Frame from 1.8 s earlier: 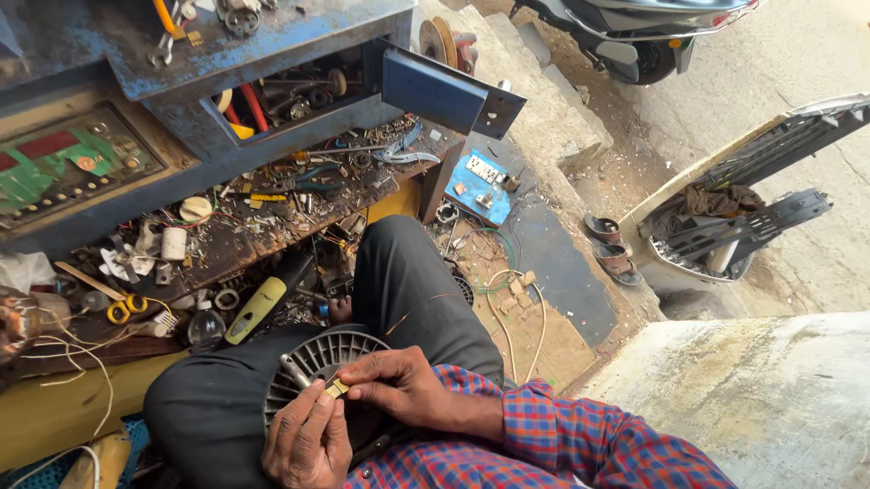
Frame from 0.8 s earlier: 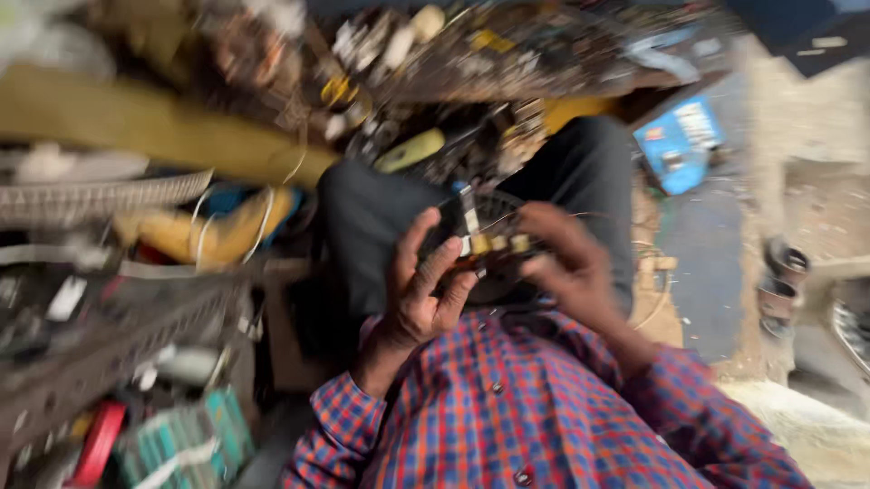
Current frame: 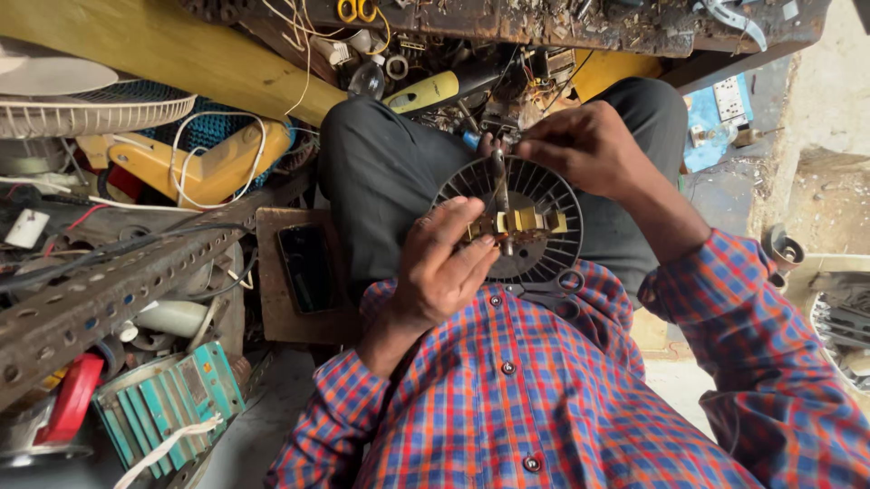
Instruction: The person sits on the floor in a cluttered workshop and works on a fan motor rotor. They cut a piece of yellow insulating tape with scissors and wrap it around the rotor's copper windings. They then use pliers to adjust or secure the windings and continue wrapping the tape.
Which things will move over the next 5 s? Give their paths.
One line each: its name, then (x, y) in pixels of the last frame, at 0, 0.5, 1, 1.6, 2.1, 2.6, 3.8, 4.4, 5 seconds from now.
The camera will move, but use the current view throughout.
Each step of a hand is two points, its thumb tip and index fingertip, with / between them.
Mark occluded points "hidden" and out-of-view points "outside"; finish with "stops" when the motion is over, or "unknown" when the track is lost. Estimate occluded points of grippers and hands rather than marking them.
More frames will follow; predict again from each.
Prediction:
fan motor rotor with steel shaft and yellow insulation: (510, 224) (502, 229) (513, 223) (514, 222) (528, 223) hidden (507, 229) (500, 217) (519, 207)
thin copper wire: (521, 166) hidden hidden hidden hidden hidden (538, 151) (557, 134) (557, 134)
left hand: (496, 248)/(488, 237) (510, 197)/(500, 187) (511, 251)/(500, 247) (504, 248)/(503, 237) (530, 251)/(533, 238) (612, 186)/(601, 189) (507, 257)/(485, 181) (507, 251)/(481, 163) (537, 217)/(532, 212)
right hand: (523, 152)/(526, 146) (553, 241)/(550, 232) (549, 188)/(547, 176) (550, 204)/(554, 195) (588, 270)/(581, 251) (716, 168)/(728, 170) (556, 92)/(570, 76) (539, 233)/(543, 216) (527, 235)/(532, 217)

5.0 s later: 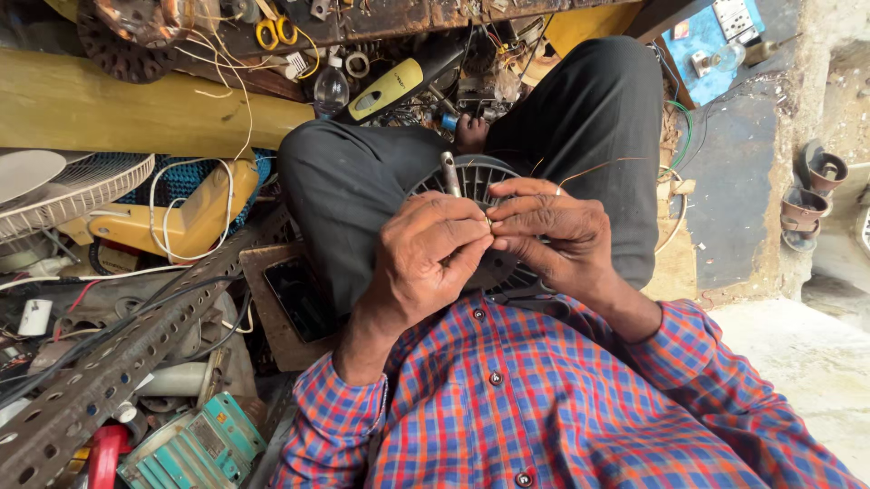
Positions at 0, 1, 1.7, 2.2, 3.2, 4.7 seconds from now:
thin copper wire: (587, 170) (587, 170) (487, 201) hidden hidden (497, 181)
left hand: (494, 234)/(486, 232) (478, 242)/(473, 225) (442, 183)/(439, 166) (470, 255)/(470, 255) (475, 195)/(475, 184) (474, 250)/(466, 242)
right hand: (494, 248)/(495, 228) (525, 253)/(517, 206) (495, 181)/(497, 172) (532, 197)/(531, 185) (514, 266)/(506, 256) (494, 156)/(504, 144)

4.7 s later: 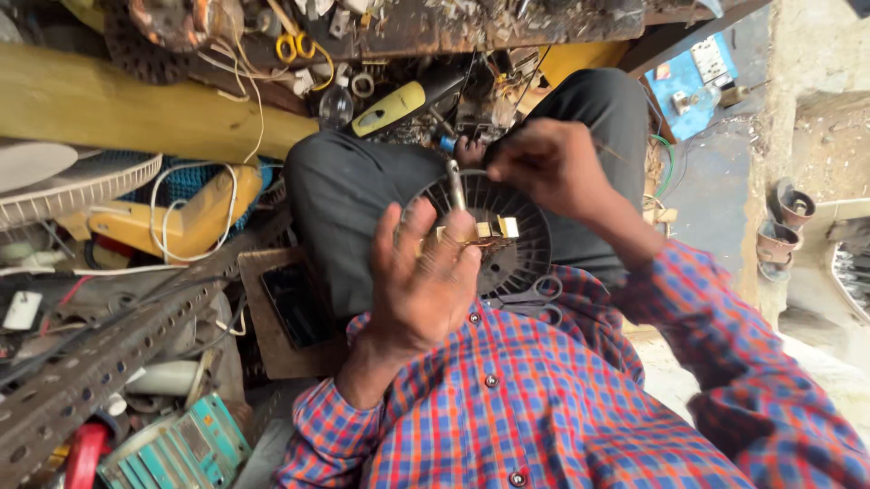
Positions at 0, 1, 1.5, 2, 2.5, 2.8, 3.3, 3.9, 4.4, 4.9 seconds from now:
thin copper wire: (498, 197) hidden hidden hidden hidden hidden hidden (595, 170) (568, 195) hidden
left hand: (474, 259)/(466, 252) (477, 188)/(482, 179) (482, 199)/(479, 191) (481, 194)/(480, 185) (494, 181)/(470, 169) (481, 256)/(483, 238) (456, 168)/(458, 160) (494, 223)/(489, 208) (475, 185)/(478, 178) (480, 202)/(479, 191)
right hand: (495, 174)/(505, 163) (516, 296)/(496, 284) (530, 272)/(521, 266) (514, 232)/(505, 210) (506, 158)/(504, 154) (542, 221)/(542, 215) (524, 280)/(506, 273) (524, 269)/(517, 263) (511, 272)/(503, 262) (493, 226)/(501, 206)

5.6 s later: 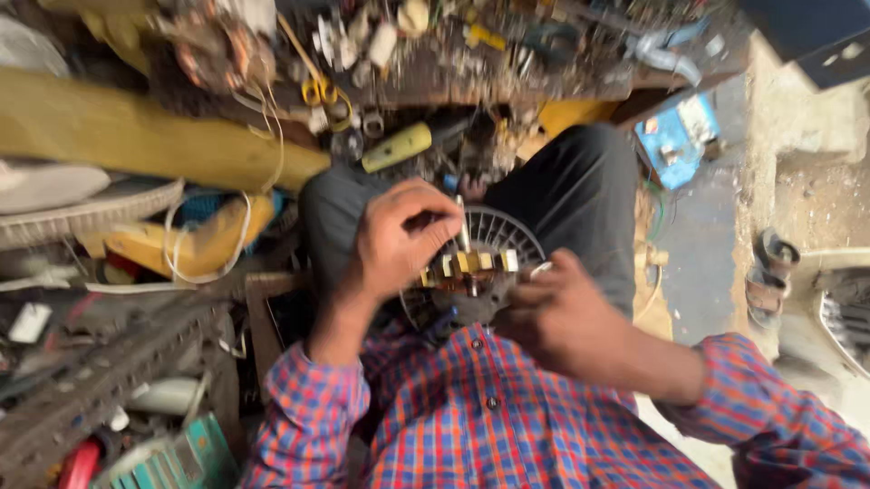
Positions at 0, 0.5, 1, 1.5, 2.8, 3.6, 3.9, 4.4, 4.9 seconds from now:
left hand: (474, 213)/(468, 206) (500, 223)/(472, 213) (476, 285)/(478, 279) (464, 229)/(466, 224) (479, 257)/(463, 227) (490, 229)/(476, 214) (475, 288)/(471, 284) (477, 270)/(480, 259) (482, 233)/(481, 224)
right hand: (524, 297)/(515, 288) (506, 197)/(510, 188) (545, 262)/(547, 252) (501, 331)/(492, 321) (503, 180)/(505, 178) (494, 252)/(503, 242) (523, 249)/(524, 240) (532, 309)/(518, 300) (507, 327)/(504, 321)

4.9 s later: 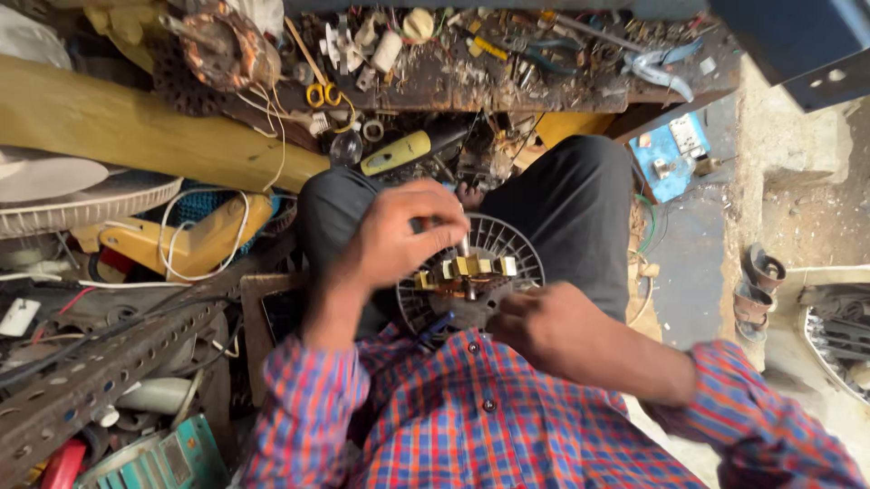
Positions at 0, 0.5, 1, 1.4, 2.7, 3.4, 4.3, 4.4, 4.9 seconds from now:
thin copper wire: hidden hidden hidden hidden (584, 237) hidden (501, 233) (496, 238) hidden
left hand: (482, 240)/(481, 231) (494, 232)/(484, 224) (488, 220)/(484, 214) (471, 294)/(481, 277) (467, 300)/(452, 249) (473, 285)/(470, 270) (476, 224)/(469, 212) (490, 219)/(476, 218) (478, 296)/(480, 286)
right hand: (503, 333)/(500, 328) (488, 276)/(505, 262) (495, 242)/(493, 236) (505, 240)/(506, 231) (493, 295)/(497, 254) (496, 273)/(479, 257) (495, 206)/(496, 201) (509, 190)/(511, 188) (523, 251)/(520, 239)

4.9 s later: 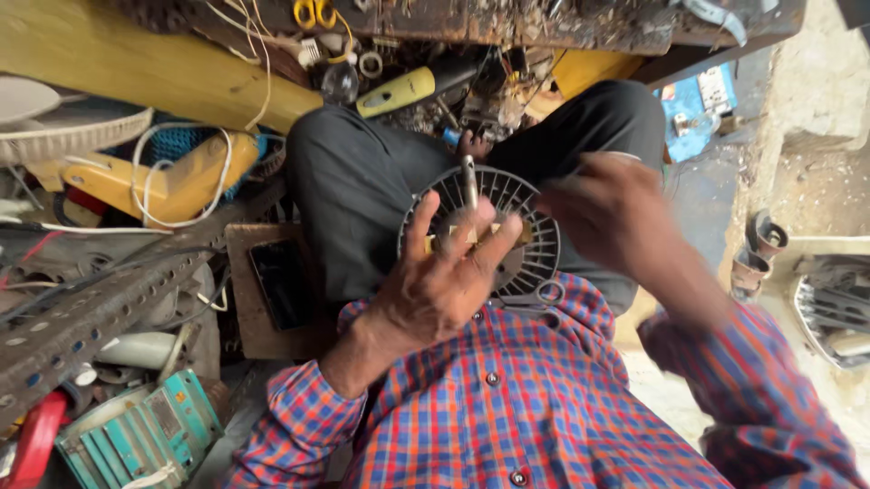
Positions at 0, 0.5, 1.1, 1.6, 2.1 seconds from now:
left hand: (488, 265)/(491, 253) (505, 248)/(507, 226) (506, 248)/(515, 229) (501, 193)/(499, 188) (503, 183)/(490, 174)
right hand: (538, 215)/(537, 201) (539, 270)/(531, 256) (548, 246)/(535, 232) (531, 280)/(522, 276) (537, 234)/(522, 204)

